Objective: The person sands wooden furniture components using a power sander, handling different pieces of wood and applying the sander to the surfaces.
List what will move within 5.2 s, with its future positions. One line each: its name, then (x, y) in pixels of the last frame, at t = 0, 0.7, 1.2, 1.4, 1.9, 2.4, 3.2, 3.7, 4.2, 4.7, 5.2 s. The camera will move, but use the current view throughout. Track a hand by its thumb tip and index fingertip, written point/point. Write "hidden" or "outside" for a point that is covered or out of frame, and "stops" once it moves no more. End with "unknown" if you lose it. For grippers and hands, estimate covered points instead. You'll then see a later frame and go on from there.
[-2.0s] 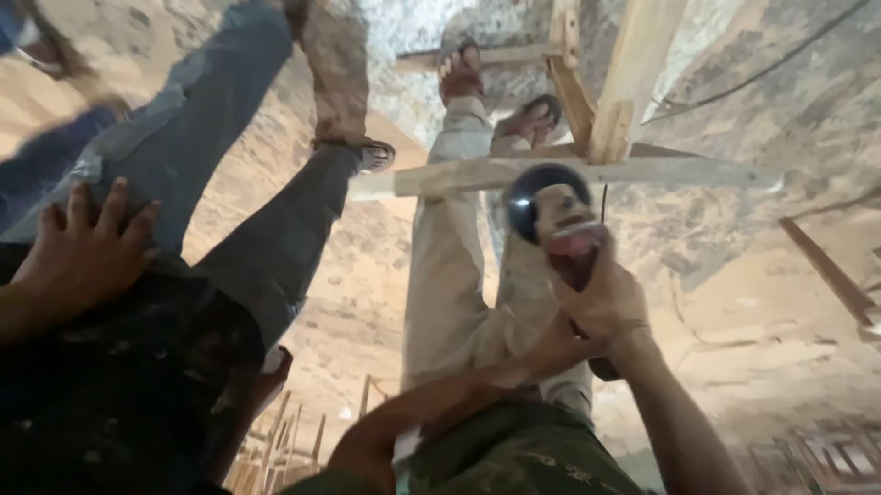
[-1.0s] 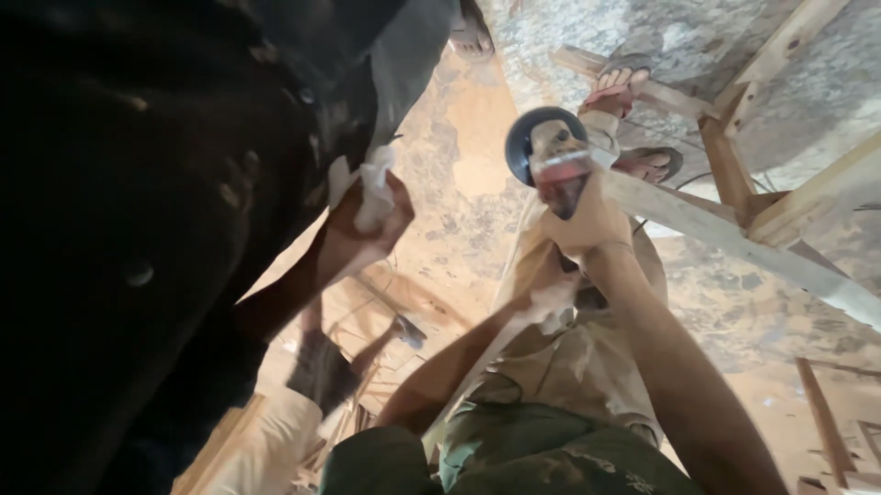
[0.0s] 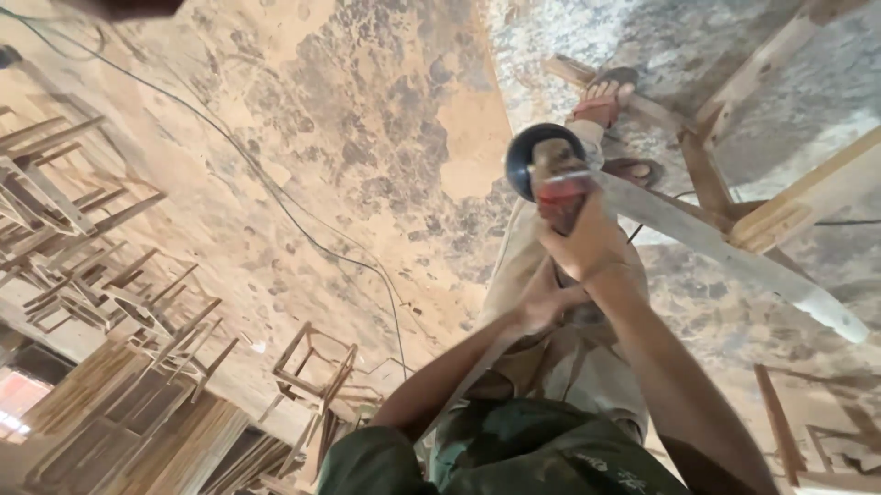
red and black disc sander: (562, 193) (726, 238) (770, 242) (758, 247) (606, 329) (729, 424) (872, 224) (808, 217) (843, 251) outside outside
left hand: (598, 289)/(590, 243) (717, 331)/(725, 299) (742, 340)/(743, 324) (726, 340)/(736, 289) (676, 263)/(679, 208) (713, 313)/(704, 262) outside outside outside outside outside
right hand: (544, 228)/(590, 188) (696, 257)/(766, 235) (739, 260)/(802, 250) (721, 268)/(760, 241) (600, 255)/(645, 228) (758, 195)/(802, 167) (852, 267)/outside (817, 250)/(878, 185) (841, 282)/outside outside outside

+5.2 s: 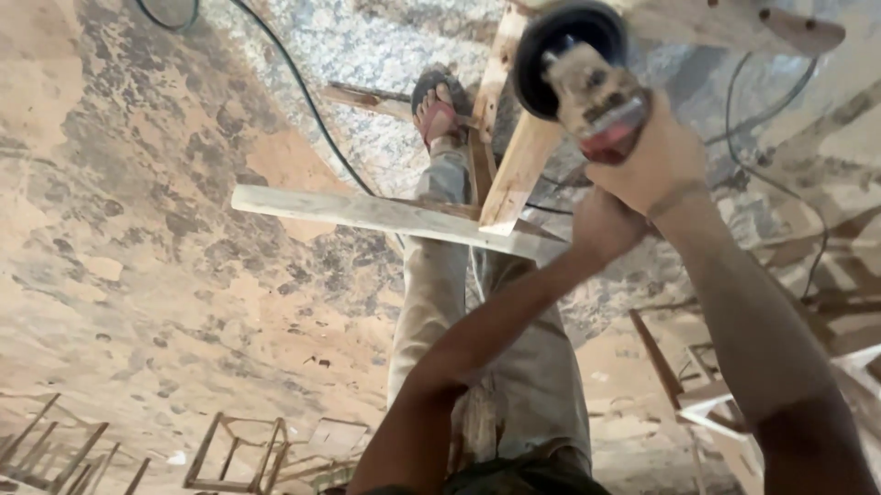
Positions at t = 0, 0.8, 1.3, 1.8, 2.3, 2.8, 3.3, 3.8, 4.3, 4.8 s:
red and black disc sander: (608, 127) (634, 86) (531, 212) (552, 161) (561, 186) (551, 203) (557, 206) (577, 112) (554, 248) (530, 311)
left hand: (664, 207)/(639, 181) (668, 193)/(644, 186) (612, 257)/(601, 226) (617, 227)/(601, 201) (614, 240)/(597, 211) (615, 253)/(603, 228) (631, 256)/(609, 225) (636, 191)/(613, 162) (600, 297)/(594, 274) (574, 399)/(548, 339)
right hand: (591, 163)/(640, 94) (598, 145)/(631, 104) (524, 237)/(549, 176) (527, 201)/(548, 142) (536, 220)/(557, 167) (516, 239)/(543, 183) (533, 240)/(555, 183) (558, 158)/(589, 98) (538, 276)/(565, 233) (521, 334)/(536, 310)

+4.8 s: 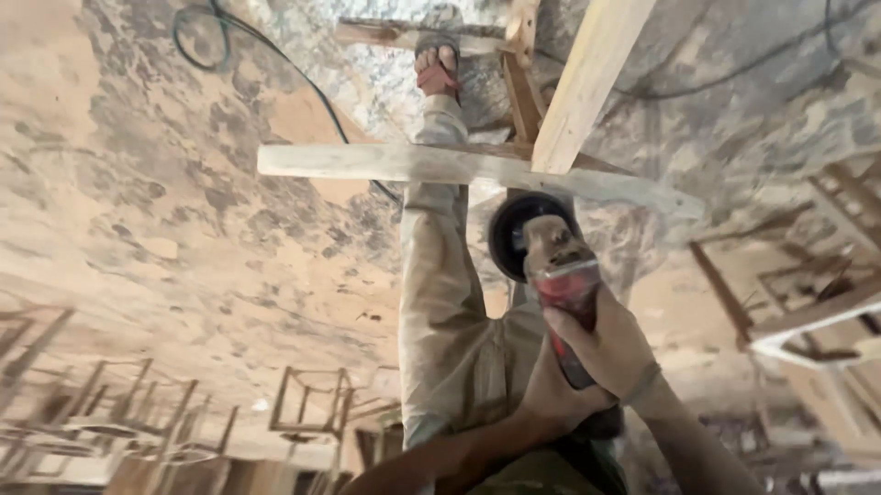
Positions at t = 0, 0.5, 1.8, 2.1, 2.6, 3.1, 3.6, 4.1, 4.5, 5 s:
red and black disc sander: (564, 282) (586, 262) (563, 225) (542, 229) (706, 297) (785, 326) (768, 308) (814, 309) stops
wooden chair frame: (553, 103) (553, 103) (553, 103) (553, 103) (553, 103) (495, 51) outside outside outside outside
left hand: (614, 386)/(586, 313) (630, 367)/(605, 310) (569, 341)/(559, 281) (561, 340)/(546, 293) (688, 407)/(671, 362) outside outside outside outside outside
right hand: (552, 311)/(572, 280) (573, 289)/(599, 275) (544, 249)/(579, 225) (535, 273)/(575, 241) (680, 329)/(707, 310) (743, 338)/(773, 317) (730, 327)/(754, 316) (772, 324)/(803, 311) (768, 316)/(795, 306) (781, 315)/(814, 290)

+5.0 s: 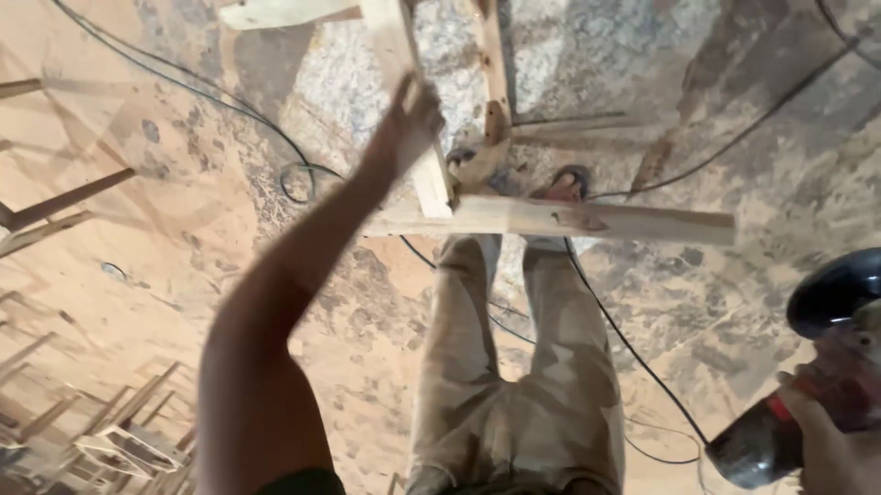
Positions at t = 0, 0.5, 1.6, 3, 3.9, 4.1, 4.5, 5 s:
red and black disc sander: (826, 378) (754, 365) (497, 221) (751, 305) outside (656, 313) outside (591, 341)
wooden chair frame: (447, 131) (492, 171) (500, 200) stops
left hand: (413, 133)/(432, 118) (483, 261)/(461, 220) (555, 335)/(540, 291) (790, 461)/(754, 396) (874, 461)/(835, 388) (751, 438)/(733, 383) outside (628, 481)/(620, 390)
right hand: (785, 387)/(820, 358) (717, 399)/(766, 362) (490, 265)/(529, 200) (716, 338)/(792, 298) outside (681, 346)/(742, 302) (838, 363)/outside (567, 378)/(613, 320)

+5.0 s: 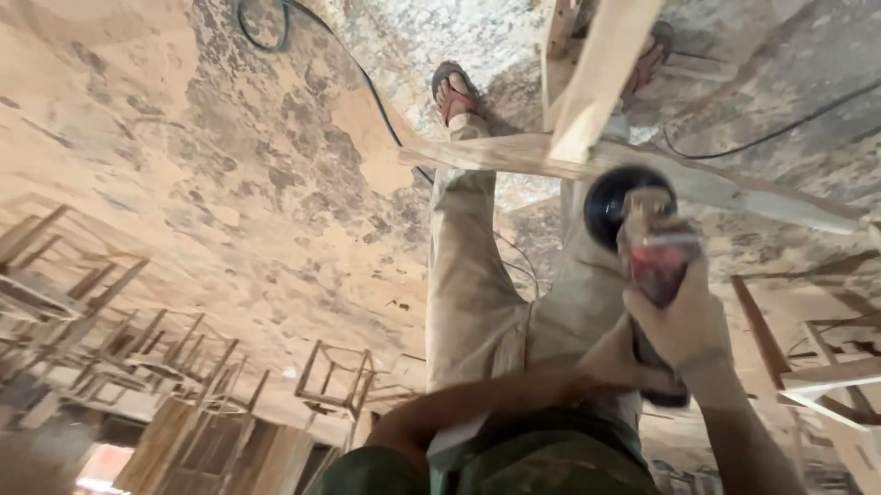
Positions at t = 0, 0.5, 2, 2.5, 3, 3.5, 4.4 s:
red and black disc sander: (657, 258) (519, 180) (572, 149) (513, 156) (467, 204) (612, 278) (584, 202)
left hand: (678, 381)/(665, 306) (538, 294)/(548, 256) (574, 270)/(566, 231) (524, 270)/(535, 234) (496, 300)/(501, 264) (569, 351)/(572, 302) (569, 245)/(574, 220)
right hand: (623, 290)/(680, 242) (500, 221)/(541, 171) (538, 193)/(587, 151) (494, 195)/(547, 150) (454, 238)/(499, 192) (572, 289)/(597, 268) (559, 220)/(589, 207)

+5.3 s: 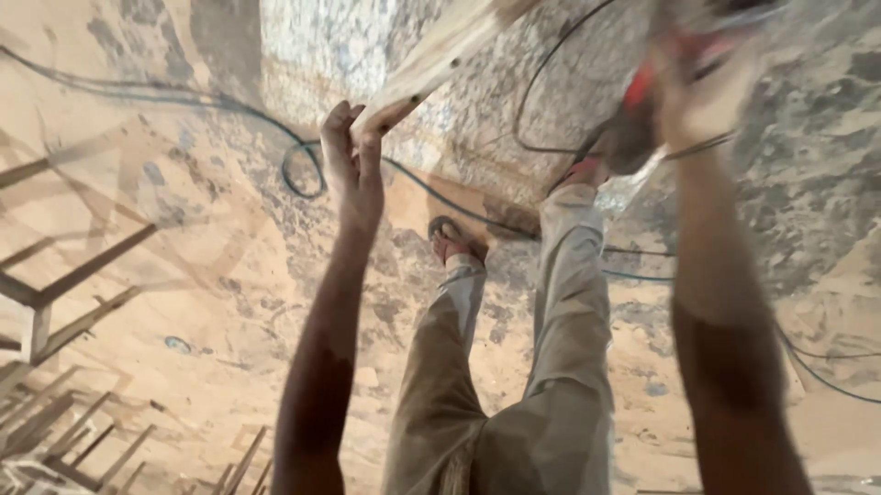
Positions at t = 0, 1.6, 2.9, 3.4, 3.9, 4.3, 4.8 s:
red and black disc sander: (674, 69) (855, 216) (445, 159) (378, 165) (381, 184) (392, 164) (401, 131)
wooden chair frame: (461, 41) outside (264, 109) stops
left hand: (367, 140)/(350, 117) (406, 141)/(380, 100) (425, 254)/(413, 205) (431, 245)/(394, 194) (438, 245)/(398, 198) (446, 223)/(425, 188) (453, 208)/(426, 163)
right hand: (649, 69)/(684, 57) outside (403, 177)/(420, 183) (338, 195)/(370, 159) (342, 209)/(373, 166) (362, 194)/(396, 148) (366, 161)/(399, 123)

